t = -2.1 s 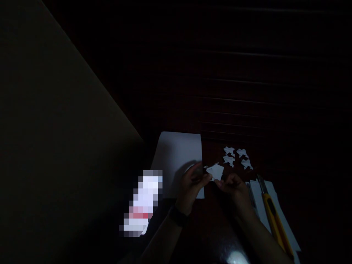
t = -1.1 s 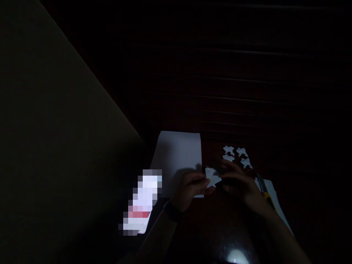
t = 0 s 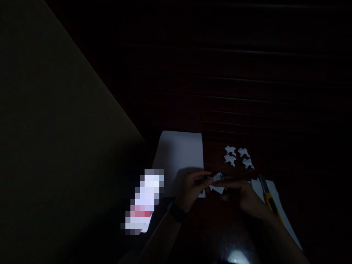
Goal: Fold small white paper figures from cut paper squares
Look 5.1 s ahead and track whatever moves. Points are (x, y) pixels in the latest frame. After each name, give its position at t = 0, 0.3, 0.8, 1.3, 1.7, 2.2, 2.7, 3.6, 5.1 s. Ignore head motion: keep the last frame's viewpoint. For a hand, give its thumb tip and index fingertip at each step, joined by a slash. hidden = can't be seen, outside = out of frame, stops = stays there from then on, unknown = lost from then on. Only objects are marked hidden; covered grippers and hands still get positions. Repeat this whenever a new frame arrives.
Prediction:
white folded paper figure: (217, 183) (217, 183) (219, 176) (218, 175) (219, 175) (219, 176) (217, 175) (221, 177) (218, 178)
right hand: (222, 197)/(215, 183) (220, 191)/(215, 184) (224, 178)/(221, 179) (223, 179)/(222, 178) (224, 177)/(228, 168) (223, 177)/(227, 170) (223, 179)/(225, 171) (221, 180)/(226, 169) (230, 176)/(227, 176)

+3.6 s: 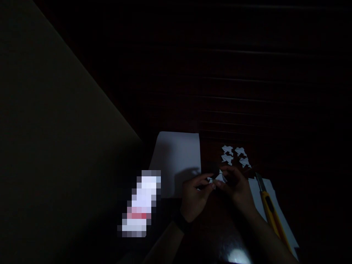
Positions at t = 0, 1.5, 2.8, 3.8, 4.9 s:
white folded paper figure: (218, 177) (215, 178) (215, 178) (215, 185) (211, 184)
left hand: (214, 183)/(213, 175) (212, 180)/(209, 172) (211, 179)/(212, 176) (215, 187)/(214, 188) (208, 178)/(208, 171)
right hand: (218, 180)/(223, 169) (227, 176)/(224, 176) (219, 179)/(218, 179) (216, 191)/(215, 183) (219, 184)/(215, 185)

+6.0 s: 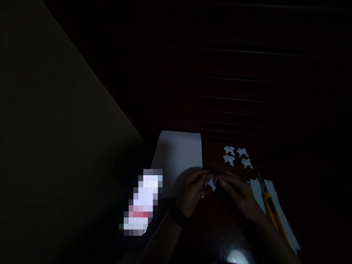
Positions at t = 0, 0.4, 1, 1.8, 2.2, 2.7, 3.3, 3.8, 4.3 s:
white folded paper figure: (211, 181) (212, 182) (216, 184) (217, 180) (211, 180) (214, 180) (213, 180) (209, 169) (208, 169)
left hand: (205, 176)/(209, 172) (207, 175)/(210, 173) (212, 179)/(212, 176) (215, 182)/(215, 177) (210, 176)/(212, 181) (211, 177)/(210, 171) (214, 184)/(213, 176) (207, 176)/(204, 175) (207, 177)/(203, 175)
right hand: (222, 183)/(215, 178) (222, 183)/(214, 179) (221, 182)/(219, 181) (223, 181)/(225, 180) (221, 180)/(221, 176) (221, 180)/(219, 174) (226, 182)/(224, 179) (217, 197)/(216, 194) (215, 205)/(209, 200)

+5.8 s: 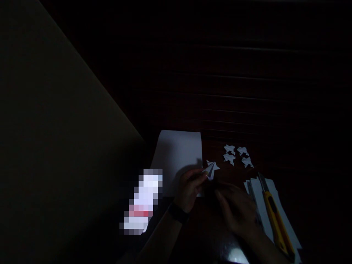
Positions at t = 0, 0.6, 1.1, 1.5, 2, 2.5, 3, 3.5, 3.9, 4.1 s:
white folded paper figure: (211, 169) (213, 181) (210, 181) (210, 181) (214, 175) (211, 176) (213, 176) (213, 177) (214, 175) (215, 174)
left hand: (206, 175)/(206, 171) (210, 177)/(210, 172) (212, 176)/(210, 170) (211, 176)/(210, 171) (214, 180)/(214, 169) (208, 176)/(210, 171) (210, 177)/(212, 172) (211, 177)/(212, 173) (211, 176)/(212, 172) (211, 176)/(212, 171)
right hand: (220, 197)/(215, 192) (219, 181)/(215, 180) (217, 181)/(214, 181) (216, 184)/(214, 184) (218, 181)/(217, 186) (219, 183)/(214, 183) (220, 181)/(218, 185) (218, 184)/(216, 182) (218, 181)/(218, 177) (218, 180)/(220, 180)

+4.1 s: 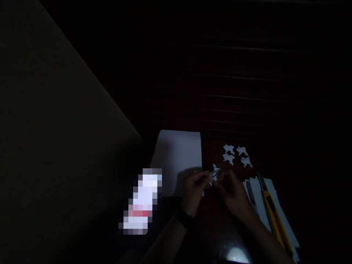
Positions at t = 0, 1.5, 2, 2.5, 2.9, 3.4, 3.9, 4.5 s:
white folded paper figure: (214, 175) (218, 179) (217, 179) (215, 180) (215, 174) (215, 187) (210, 190) (210, 188)
left hand: (211, 177)/(211, 171) (217, 186)/(215, 171) (217, 185)/(213, 170) (216, 187)/(210, 170) (211, 176)/(206, 165) (213, 184)/(210, 173) (212, 180)/(210, 171) (211, 177)/(211, 174)
right hand: (217, 181)/(220, 180) (219, 182)/(220, 169) (219, 182)/(221, 170) (218, 183)/(219, 167) (219, 178)/(221, 168) (224, 178)/(219, 172) (219, 188)/(217, 194) (216, 180)/(217, 182)

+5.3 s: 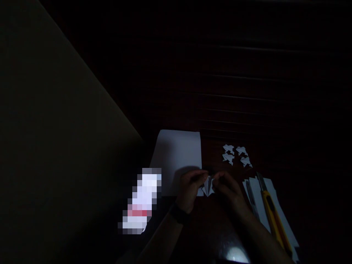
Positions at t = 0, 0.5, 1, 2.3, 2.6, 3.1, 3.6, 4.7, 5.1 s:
white folded paper figure: (208, 186) (208, 185) (210, 187) (212, 179) stops
left hand: (207, 175)/(208, 172) (208, 174)/(209, 171) (210, 178)/(212, 176) (215, 185)/(211, 180) (214, 183)/(212, 180) (215, 182)/(213, 179) (214, 183)/(215, 179) (214, 182)/(215, 177) (216, 185)/(215, 182)
right hand: (217, 181)/(216, 180) (217, 182)/(217, 182) (215, 181)/(219, 181) (218, 181)/(212, 175) (219, 181)/(212, 176) (219, 181)/(212, 176) (219, 180)/(214, 184) (219, 178)/(217, 182) (219, 178)/(218, 184)

